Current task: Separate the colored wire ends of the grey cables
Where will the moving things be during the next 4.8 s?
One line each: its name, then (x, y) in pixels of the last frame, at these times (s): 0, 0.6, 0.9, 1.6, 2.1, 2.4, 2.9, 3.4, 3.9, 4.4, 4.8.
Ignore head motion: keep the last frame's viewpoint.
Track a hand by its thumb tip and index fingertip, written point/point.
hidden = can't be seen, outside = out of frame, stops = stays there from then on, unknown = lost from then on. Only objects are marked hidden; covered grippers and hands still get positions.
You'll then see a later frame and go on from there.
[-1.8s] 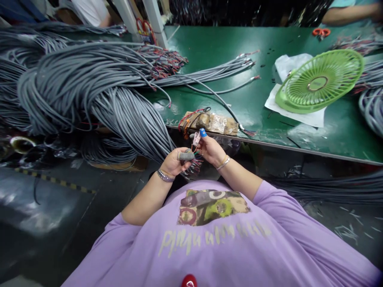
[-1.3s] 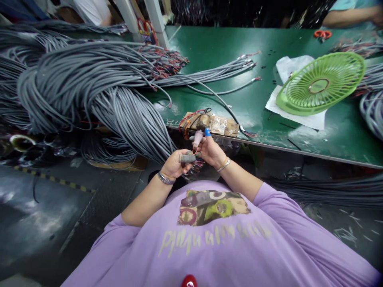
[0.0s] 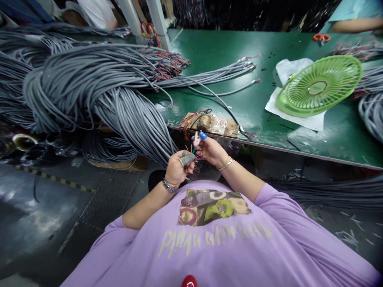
right hand: (201, 129)/(195, 139) (201, 128)/(198, 138) (206, 128)/(197, 138) (204, 131)/(199, 141) (203, 127)/(196, 137) (208, 127)/(196, 137) (204, 130)/(196, 140) (204, 127)/(196, 137) (204, 129)/(195, 140) (201, 128)/(196, 137) (199, 139)/(195, 150)

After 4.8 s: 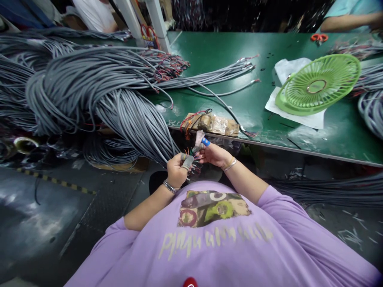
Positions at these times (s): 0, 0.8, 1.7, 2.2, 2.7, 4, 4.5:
right hand: (200, 138)/(196, 149) (196, 155)/(198, 156) (193, 157)/(196, 157) (190, 156)/(194, 157) (206, 139)/(206, 146) (206, 129)/(195, 140) (201, 128)/(196, 138)

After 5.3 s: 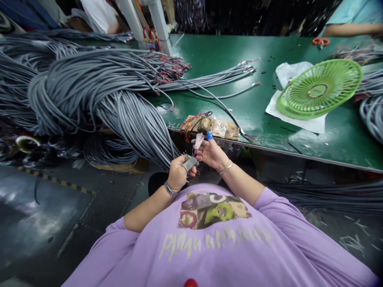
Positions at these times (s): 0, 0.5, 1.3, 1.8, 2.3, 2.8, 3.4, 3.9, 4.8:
left hand: (195, 157)/(194, 164) (192, 155)/(192, 159) (193, 158)/(193, 162) (190, 155)/(191, 159) (191, 155)/(191, 157) (189, 157)/(189, 160) (192, 153)/(193, 158) (192, 155)/(192, 160) (197, 165)/(194, 170)
right hand: (206, 131)/(195, 142) (203, 132)/(195, 143) (206, 131)/(194, 141) (203, 135)/(197, 143) (202, 131)/(196, 139) (205, 132)/(195, 142) (203, 132)/(195, 141) (204, 131)/(195, 139) (193, 160)/(195, 159)

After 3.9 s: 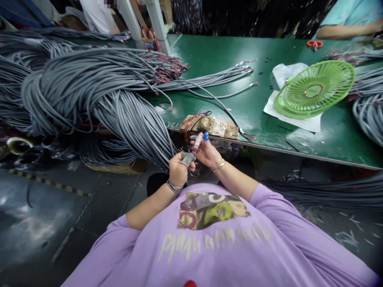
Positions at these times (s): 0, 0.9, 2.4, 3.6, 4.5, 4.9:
left hand: (192, 154)/(192, 159) (197, 164)/(194, 170) (193, 155)/(193, 161) (196, 160)/(194, 167) (197, 152)/(196, 158) (192, 157)/(192, 160)
right hand: (203, 130)/(195, 139) (193, 160)/(195, 158) (207, 136)/(199, 147) (195, 157)/(198, 159) (203, 128)/(196, 139) (206, 130)/(196, 141)

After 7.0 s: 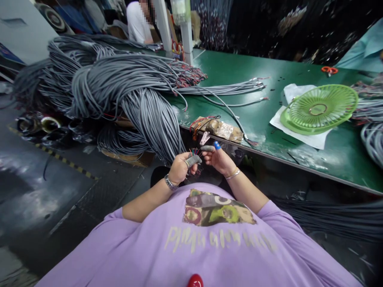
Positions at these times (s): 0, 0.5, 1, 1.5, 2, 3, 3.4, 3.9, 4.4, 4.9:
bundle of grey cables with colored wire ends: (172, 143) (174, 146) (175, 140) (176, 137) (177, 137) (173, 145) (167, 127) (178, 136) stops
small bunch of grey cables: (220, 89) (220, 89) (220, 89) (220, 89) (220, 89) (220, 89) (220, 89) (224, 86) (224, 91) (222, 111)
left hand: (199, 156)/(197, 164) (201, 159)/(197, 168) (198, 151)/(195, 159) (201, 147)/(199, 154) (202, 149)/(199, 156) (201, 167)/(202, 163) (194, 142)/(195, 141) (200, 99)/(200, 90) (205, 99)/(201, 95) (196, 109)/(192, 108)
right hand: (212, 142)/(204, 150) (199, 155)/(200, 157) (211, 136)/(203, 146) (211, 129)/(201, 138) (211, 129)/(204, 140) (219, 141)/(213, 146) (262, 114)/(258, 118) (260, 118)/(259, 124) (259, 118)/(257, 123) (262, 116)/(260, 121)

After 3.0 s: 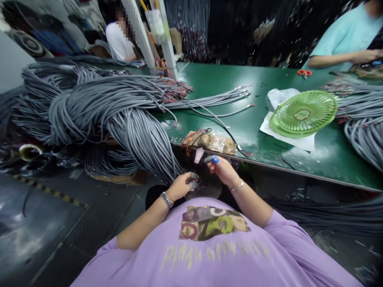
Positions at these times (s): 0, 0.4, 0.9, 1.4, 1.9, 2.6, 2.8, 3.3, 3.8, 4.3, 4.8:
bundle of grey cables with colored wire ends: (166, 165) (157, 150) (170, 157) stops
small bunch of grey cables: (211, 100) (211, 100) (211, 99) (211, 103) (213, 124) (210, 122) (210, 122) (213, 125) (212, 124) (216, 123) (217, 112)
few grey cables: hidden hidden hidden hidden hidden (208, 73) (209, 97) (216, 97) stops
left hand: (198, 184)/(198, 179) (188, 160)/(189, 158) (189, 113)/(188, 104) (195, 111)/(190, 108) (186, 123)/(182, 123) (188, 97)/(185, 99) (195, 115)/(193, 107) (190, 130)/(195, 125) (186, 131)/(191, 127) (185, 131)/(192, 126) (190, 115)/(190, 114)
right hand: (213, 157)/(208, 161) (252, 124)/(248, 127) (250, 126)/(250, 132) (249, 126)/(248, 131) (252, 124)/(251, 129) (256, 121)/(255, 127) stops

